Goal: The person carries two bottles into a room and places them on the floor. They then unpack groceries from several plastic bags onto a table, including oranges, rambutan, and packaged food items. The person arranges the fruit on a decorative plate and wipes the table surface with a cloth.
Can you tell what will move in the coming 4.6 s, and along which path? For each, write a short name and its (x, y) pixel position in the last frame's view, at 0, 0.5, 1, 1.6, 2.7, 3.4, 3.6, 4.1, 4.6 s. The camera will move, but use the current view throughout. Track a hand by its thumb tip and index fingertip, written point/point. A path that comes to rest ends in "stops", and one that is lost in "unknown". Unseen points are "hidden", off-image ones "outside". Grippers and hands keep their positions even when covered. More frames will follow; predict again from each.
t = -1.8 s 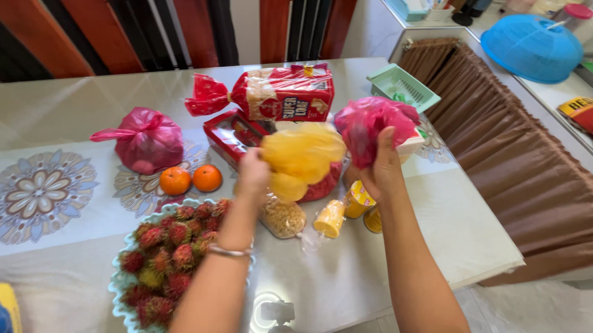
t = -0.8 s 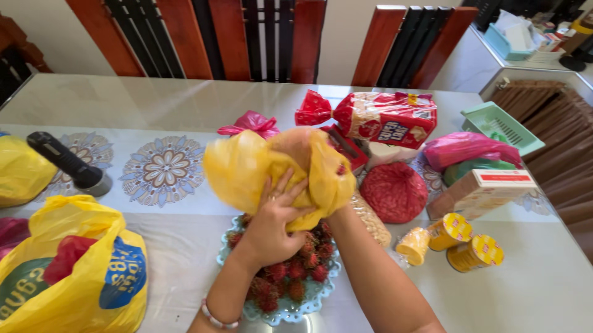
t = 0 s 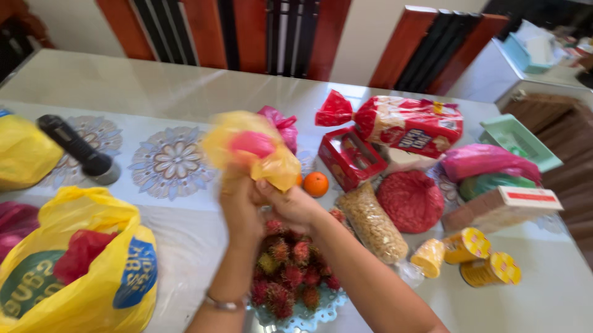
small yellow plastic bag: (252, 153) (166, 188) (188, 147) (186, 151) (186, 151) (224, 152) (207, 159) (186, 152) (186, 152)
crumpled pink plastic bag: (251, 145) (170, 190) hidden hidden (206, 170) (206, 170) (185, 172) (162, 137) (162, 137)
open yellow shopping bag with blue logo: (82, 264) (72, 274) outside (34, 261) (138, 113) (141, 91) stops
small knotted pink bag of produce: (280, 130) (280, 130) (280, 130) (280, 130) (271, 136) (275, 140) (289, 135) (388, 216) (350, 254)
light blue decorative plate of rambutan: (295, 270) (295, 270) (295, 270) (295, 270) (295, 270) (295, 270) (295, 270) (293, 265) (234, 241)
left hand: (245, 172)/(248, 161) (140, 249)/(145, 247) (141, 198)/(127, 201) outside (162, 120)/(119, 88) (261, 185)/(258, 161) (233, 187)/(233, 177) (259, 217)/(261, 217) (184, 215)/(185, 210)
right hand: (259, 185)/(253, 174) (178, 210)/(187, 181) (189, 169)/(172, 141) (52, 215)/(47, 202) (278, 131)/(274, 128) (287, 131)/(284, 125) (311, 129)/(302, 123) (415, 209)/(404, 205) (377, 250)/(365, 250)

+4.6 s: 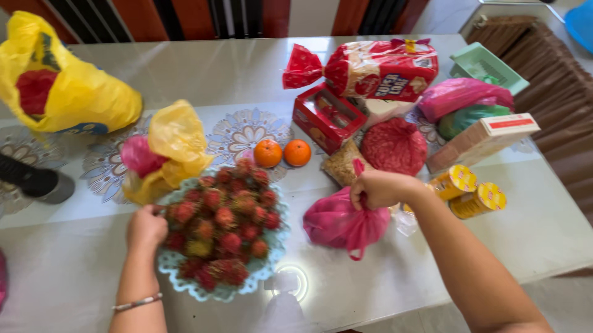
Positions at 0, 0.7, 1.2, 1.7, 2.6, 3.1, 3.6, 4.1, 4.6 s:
small knotted pink bag of produce: (346, 220) (325, 221) (325, 221) (325, 221) (325, 221) (325, 221) (325, 221) (330, 214) (254, 180)
light blue decorative plate of rambutan: (223, 229) (188, 229) (188, 231) (188, 231) (192, 232) (130, 242) (114, 228) stops
orange: (296, 153) (287, 161) (235, 234) (240, 236) (240, 236) (170, 256) (136, 260) (136, 260) hidden
orange: (268, 154) (268, 154) (268, 154) (257, 163) (211, 219) (144, 230) (111, 233) stops
clear bag of peanuts: (347, 165) (347, 165) (347, 165) (347, 165) (347, 165) (347, 165) (347, 165) (358, 175) (326, 203)
left hand: (161, 216)/(161, 210) (227, 224)/(220, 194) (151, 206)/(120, 201) (192, 243)/(168, 239) (249, 260)/(208, 246) (185, 268)/(166, 236) (257, 213)/(249, 195) (317, 198)/(321, 201) (258, 173)/(254, 160)
right hand: (370, 208)/(358, 211) (292, 178)/(285, 150) (253, 253)/(235, 217) (256, 179)/(252, 152) (229, 184)/(227, 178) (200, 233)/(199, 201) (301, 178)/(294, 164) (361, 216)/(377, 175) (375, 220)/(366, 197)

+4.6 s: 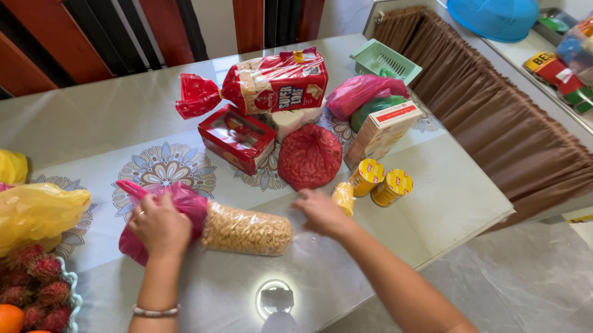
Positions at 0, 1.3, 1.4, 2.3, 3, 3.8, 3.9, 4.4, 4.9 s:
left hand: (173, 211)/(167, 198) (372, 227)/(368, 230) (396, 234)/(394, 236) outside outside outside outside outside outside
right hand: (306, 227)/(294, 206) (411, 220)/(412, 203) (438, 231)/(439, 216) outside outside outside outside outside outside

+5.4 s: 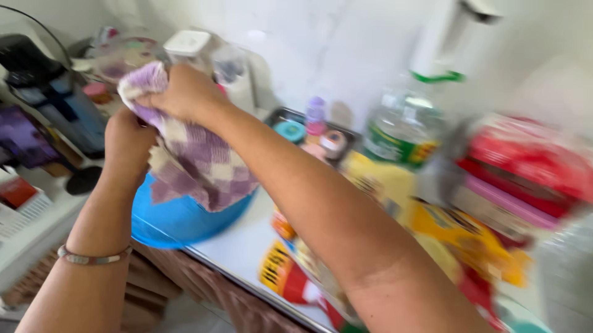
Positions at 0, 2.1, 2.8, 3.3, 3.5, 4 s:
purple and white checkered cloth: (190, 148) outside outside hidden hidden hidden
left hand: (155, 123)/(154, 121) outside outside outside outside outside
right hand: (137, 99)/(147, 82) outside outside unknown

